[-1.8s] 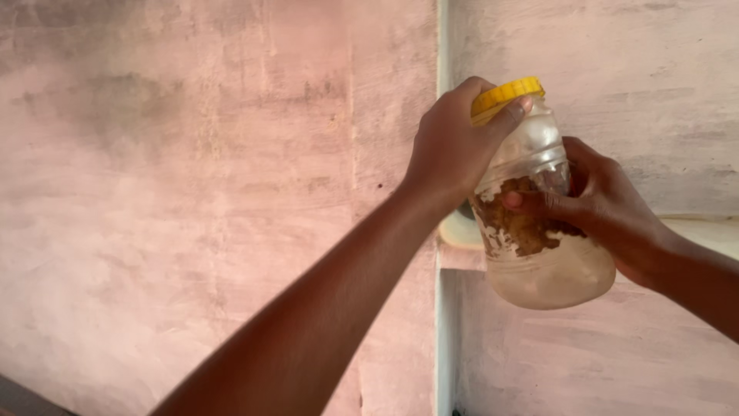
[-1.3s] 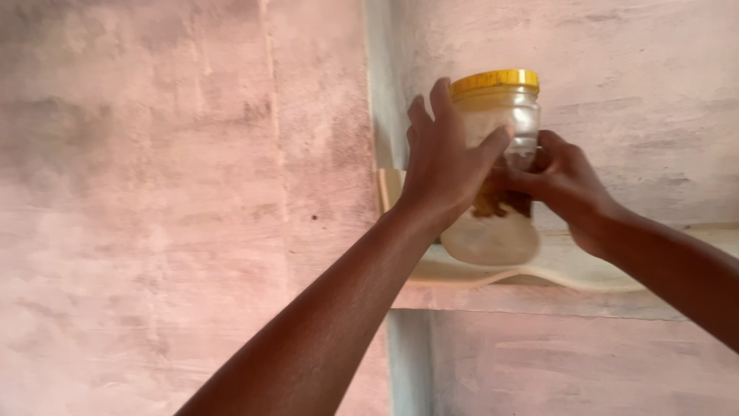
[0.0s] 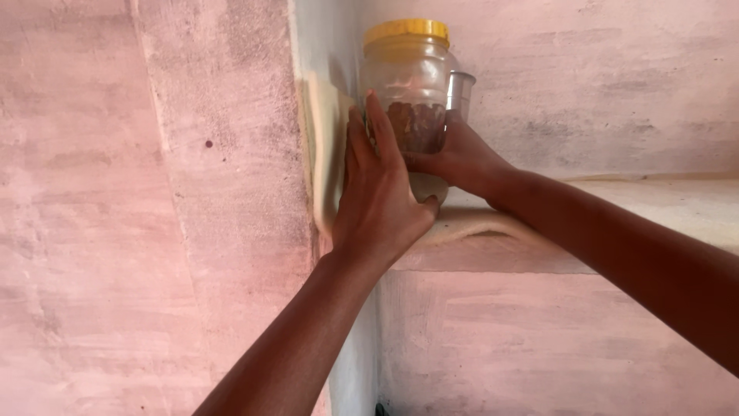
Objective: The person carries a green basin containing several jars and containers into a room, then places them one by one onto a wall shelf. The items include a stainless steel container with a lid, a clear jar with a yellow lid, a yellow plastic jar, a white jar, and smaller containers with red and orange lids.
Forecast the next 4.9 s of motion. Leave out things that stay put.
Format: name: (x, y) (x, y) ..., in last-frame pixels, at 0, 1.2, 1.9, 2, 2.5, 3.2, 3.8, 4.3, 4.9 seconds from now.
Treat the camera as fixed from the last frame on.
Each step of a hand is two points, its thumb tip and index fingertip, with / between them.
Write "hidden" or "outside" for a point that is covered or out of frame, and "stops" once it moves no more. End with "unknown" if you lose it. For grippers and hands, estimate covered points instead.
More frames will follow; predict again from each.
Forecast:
large clear jar with yellow lid: (406, 113) (427, 106) stops
left hand: (437, 199)/(363, 95) (292, 273)/(310, 222) unknown
right hand: (395, 159)/(413, 129) (274, 223)/(240, 135) unknown

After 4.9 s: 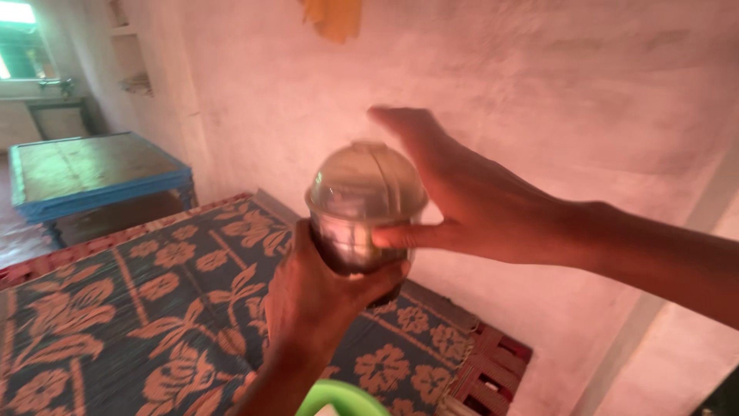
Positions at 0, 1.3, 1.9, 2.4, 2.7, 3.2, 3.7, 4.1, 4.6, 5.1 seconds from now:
steel mixer jar with domed lid: (365, 222) outside outside outside outside outside outside outside outside hidden
left hand: (413, 268)/(333, 240) outside outside outside outside outside outside outside outside (601, 161)/(637, 94)
right hand: (379, 247)/(381, 114) outside outside outside outside outside outside outside outside (679, 98)/(646, 73)

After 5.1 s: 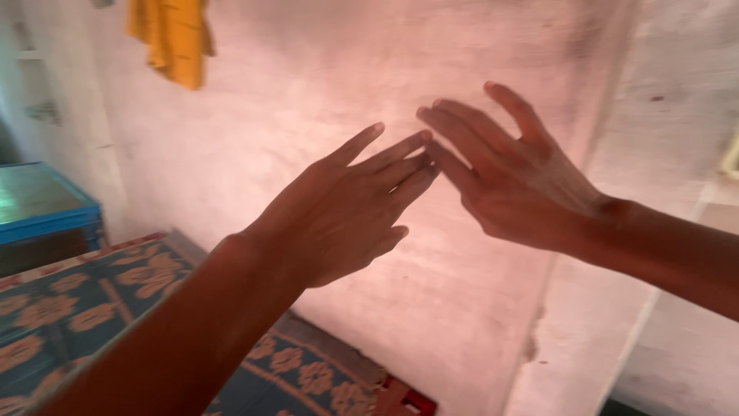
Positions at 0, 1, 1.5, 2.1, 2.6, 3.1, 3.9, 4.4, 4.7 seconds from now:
large yellow jar with red lid: hidden outside outside outside outside (138, 415) (407, 212) (613, 191) outside
left hand: (400, 233)/(430, 163) outside outside outside outside outside/(171, 331) (446, 190)/(324, 119) (688, 193)/(525, 78) outside/(689, 37)
right hand: (473, 168)/(440, 142) outside outside outside outside (114, 388)/(176, 317) (418, 271)/(434, 166) (594, 265)/(593, 163) outside

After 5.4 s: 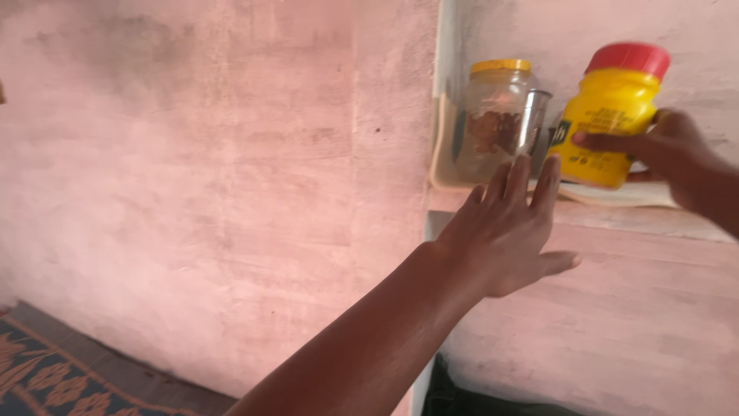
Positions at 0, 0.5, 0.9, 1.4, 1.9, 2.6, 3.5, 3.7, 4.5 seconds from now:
large yellow jar with red lid: (607, 116) (604, 135) (575, 141) (569, 141) (569, 139) (557, 136) stops
left hand: (576, 259)/(548, 157) (606, 252)/(559, 160) (581, 264)/(550, 182) (560, 200)/(538, 163) (564, 198)/(535, 169) (540, 251)/(525, 191) (246, 303)/(238, 239) (126, 336)/(124, 261) outside
right hand: (584, 148)/(604, 136) (578, 159)/(593, 152) (553, 166)/(583, 148) (550, 176)/(592, 157) (548, 169)/(558, 162) (594, 111)/(623, 93) (262, 258)/(232, 235) (163, 281)/(112, 260) outside

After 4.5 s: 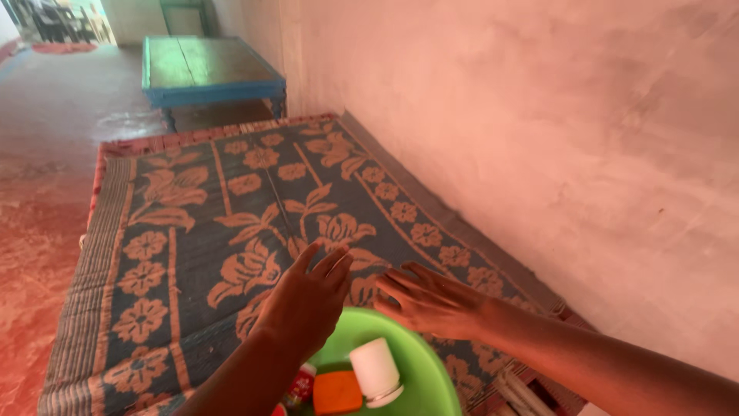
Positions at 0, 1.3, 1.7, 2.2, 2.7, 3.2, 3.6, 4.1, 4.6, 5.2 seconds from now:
white jar with white lid: (376, 372) (399, 362) (387, 303) (547, 211) outside hidden hidden hidden hidden hidden
left hand: (331, 312)/(349, 270) (316, 394)/(326, 340) (374, 353)/(355, 275) (504, 256)/(484, 143) outside unknown
right hand: (420, 311)/(391, 297) (419, 369)/(385, 354) (394, 340)/(407, 284) (500, 267)/(528, 181) outside unknown

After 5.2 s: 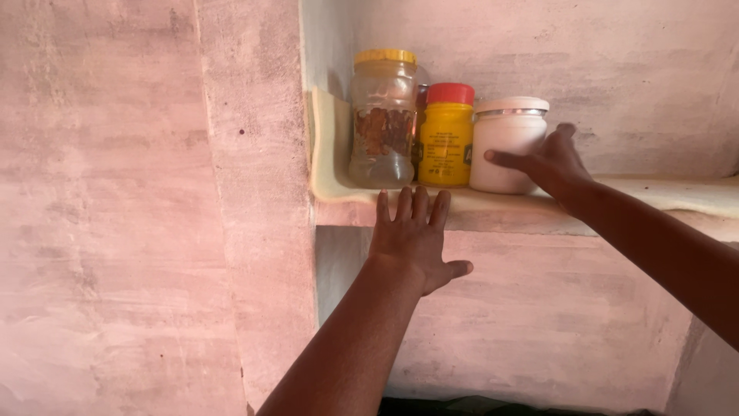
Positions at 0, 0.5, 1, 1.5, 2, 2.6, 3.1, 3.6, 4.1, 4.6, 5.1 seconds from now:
left hand: (468, 268)/(443, 192) (451, 269)/(436, 193) (274, 285)/(266, 208) outside outside unknown
right hand: (488, 155)/(552, 136) (454, 177)/(477, 94) (265, 194)/(220, 139) outside unknown

